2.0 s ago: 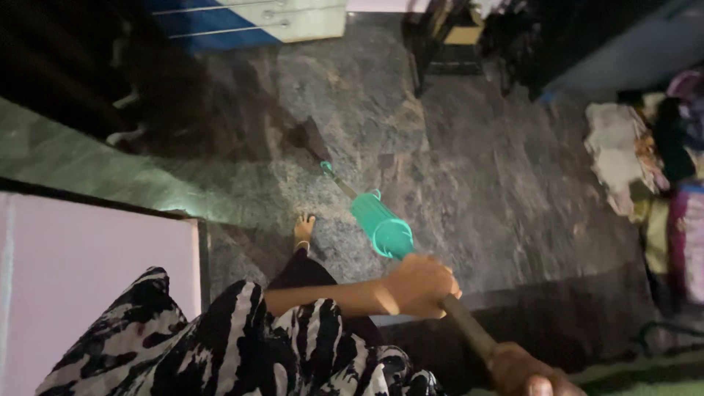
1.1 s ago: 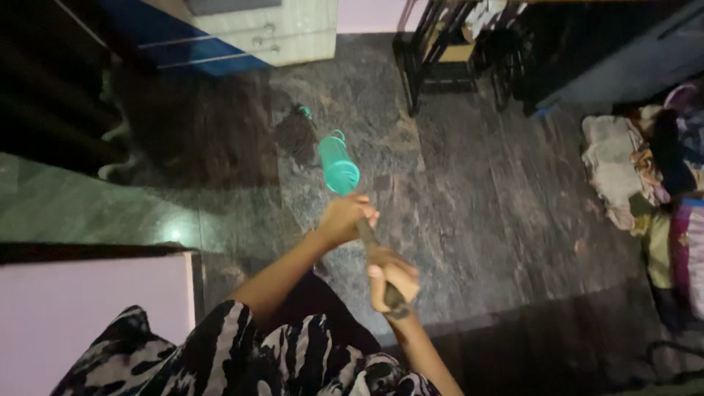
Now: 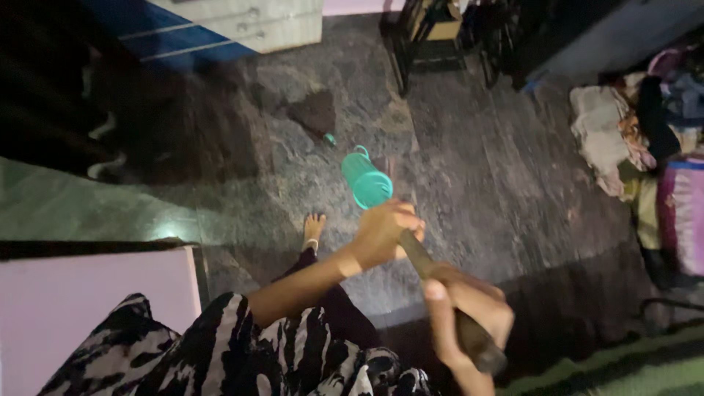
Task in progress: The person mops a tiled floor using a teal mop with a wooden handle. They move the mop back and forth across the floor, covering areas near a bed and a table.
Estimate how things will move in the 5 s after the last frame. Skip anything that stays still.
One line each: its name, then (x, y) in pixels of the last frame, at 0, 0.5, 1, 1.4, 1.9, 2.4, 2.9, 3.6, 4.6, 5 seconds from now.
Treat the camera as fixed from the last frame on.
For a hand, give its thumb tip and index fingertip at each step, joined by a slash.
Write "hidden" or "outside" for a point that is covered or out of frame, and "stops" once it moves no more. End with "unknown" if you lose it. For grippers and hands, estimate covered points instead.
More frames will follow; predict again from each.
teal mop with wooden handle: (367, 181) (393, 180) (403, 88) (401, 47) (411, 83) (412, 163) (420, 180) (425, 81) (422, 165) (449, 196)
left hand: (417, 242)/(411, 238) (436, 242)/(421, 243) (420, 158)/(412, 159) (411, 113)/(406, 114) (423, 158)/(417, 156) (435, 262)/(440, 253) (450, 272)/(450, 266) (431, 150)/(431, 149) (450, 253)/(451, 247) (476, 289)/(466, 284)
right hand: (427, 279)/(427, 291) (455, 290)/(443, 307) (407, 173)/(409, 194) (395, 120)/(401, 135) (418, 164)/(417, 182) (494, 270)/(505, 274) (542, 328)/(514, 329) (466, 157)/(454, 161) (522, 284)/(495, 279) (563, 341)/(526, 361)

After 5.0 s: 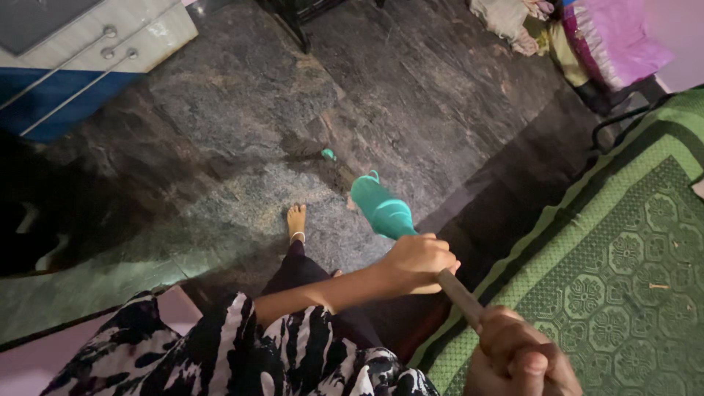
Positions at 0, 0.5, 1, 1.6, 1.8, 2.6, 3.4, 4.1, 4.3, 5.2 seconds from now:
teal mop with wooden handle: (382, 208) (364, 136) (354, 95) (377, 187) (383, 217) (391, 130) (379, 92) (398, 179) (396, 162) (379, 68)
left hand: (452, 273)/(441, 272) (407, 206)/(404, 207) (395, 163)/(392, 164) (424, 256)/(417, 253) (429, 283)/(418, 283) (416, 200)/(412, 201) (411, 159)/(406, 160) (441, 253)/(443, 250) (436, 240)/(440, 234) (417, 153)/(415, 149)
right hand: (534, 345)/(510, 369) (431, 249)/(420, 257) (408, 184)/(402, 202) (446, 309)/(434, 322) (447, 358)/(434, 368) (428, 242)/(419, 252) (427, 186)/(416, 196) (516, 312)/(489, 327) (508, 297)/(486, 312) (457, 173)/(439, 189)

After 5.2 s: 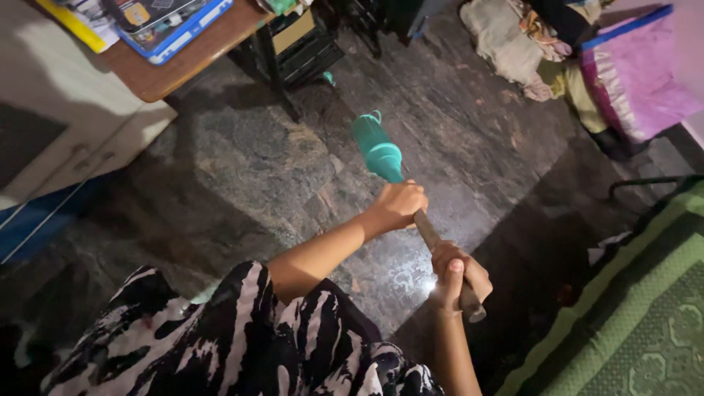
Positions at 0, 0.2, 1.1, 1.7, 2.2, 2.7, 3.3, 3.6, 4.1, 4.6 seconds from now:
teal mop with wooden handle: (377, 148) (383, 170) (413, 229) (415, 122) (409, 120) (394, 106) (384, 109) (373, 101) (366, 128) (391, 248)
left hand: (421, 218)/(418, 214) (428, 237)/(422, 232) (449, 283)/(436, 283) (421, 196)/(418, 196) (414, 191)/(410, 190) (390, 173)/(380, 163) (388, 180)/(377, 176) (373, 172)/(366, 172) (366, 193)/(356, 193) (409, 321)/(409, 318)
right hand: (460, 263)/(444, 273) (464, 291)/(447, 299) outside/(465, 392) (431, 226)/(423, 240) (418, 223)/(412, 239) (365, 190)/(373, 206) (355, 210)/(363, 225) (338, 206)/(351, 222) (311, 239)/(328, 255) outside

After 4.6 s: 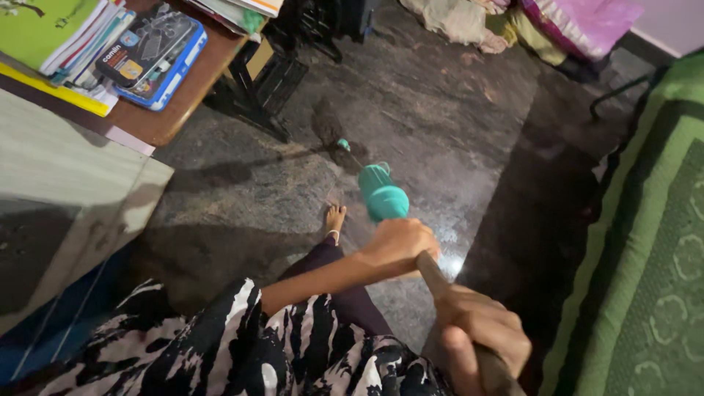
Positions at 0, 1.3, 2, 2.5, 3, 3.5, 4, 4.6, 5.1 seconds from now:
teal mop with wooden handle: (383, 195) (387, 131) (413, 215) (414, 156) (412, 78) (425, 117) (416, 194) (424, 96) outside
left hand: (430, 261)/(429, 258) (421, 201)/(419, 202) (446, 292)/(446, 288) (436, 226)/(436, 225) (424, 149)/(420, 151) (447, 193)/(444, 194) (432, 262)/(429, 262) (436, 167)/(427, 170) (434, 75)/(427, 75)
right hand: (450, 328)/(452, 338) (464, 228)/(450, 246) (532, 374)/(502, 386) (484, 267)/(465, 281) (443, 148)/(436, 166) (480, 203)/(464, 221) (451, 317)/(439, 331) (444, 170)/(440, 189) (420, 60)/(425, 72)

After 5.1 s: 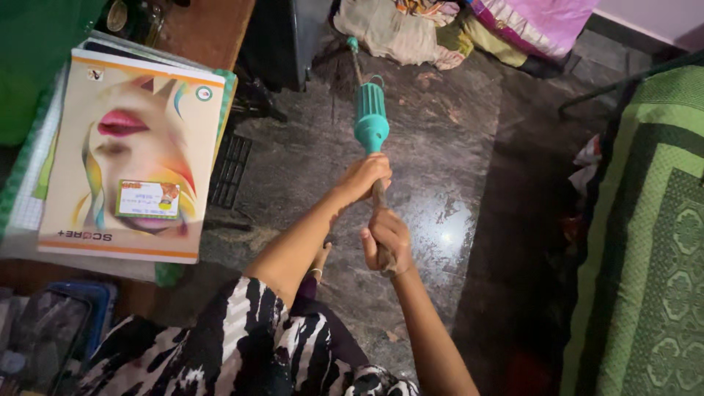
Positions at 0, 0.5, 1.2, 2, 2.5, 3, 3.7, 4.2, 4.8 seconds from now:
teal mop with wooden handle: (372, 120) (386, 225) outside (439, 274) (437, 284) outside outside (469, 321) (472, 249)
left hand: (390, 183)/(382, 184) (410, 280)/(408, 281) outside (454, 323)/(448, 326) (451, 331)/(446, 330) outside outside (478, 361)/(469, 361) (473, 289)/(473, 290)
right hand: (367, 228)/(376, 241) (415, 374)/(412, 386) outside outside outside outside outside outside outside

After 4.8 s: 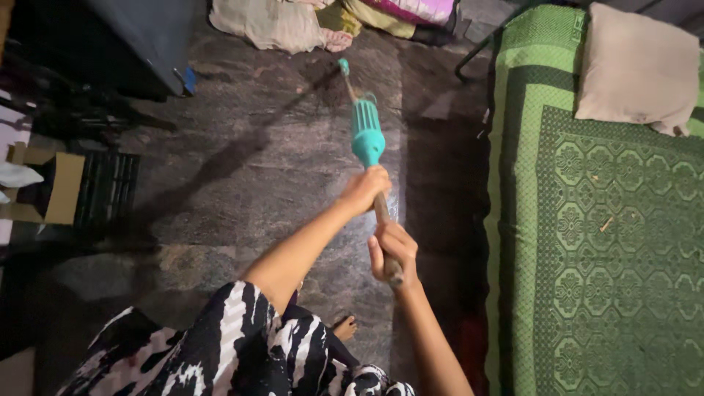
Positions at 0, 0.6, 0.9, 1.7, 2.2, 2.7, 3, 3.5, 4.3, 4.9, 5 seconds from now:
teal mop with wooden handle: (367, 135) (396, 266) (395, 266) (404, 131) (407, 73) (431, 185) (440, 273) (436, 287) (434, 98) (435, 113) (436, 139)
left hand: (385, 193)/(385, 192) (441, 324)/(428, 325) (435, 324)/(422, 324) (439, 200)/(433, 199) (423, 138)/(418, 138) (459, 260)/(459, 253) (480, 354)/(481, 349) (468, 360)/(464, 356) (456, 168)/(446, 168) (445, 180)/(435, 180) (445, 206)/(435, 206)
right hand: (374, 234)/(377, 244) outside outside (468, 229)/(451, 241) (432, 148)/(427, 160) (524, 306)/(500, 304) outside outside (466, 192)/(457, 199) (447, 193)/(441, 207) (453, 228)/(445, 239)

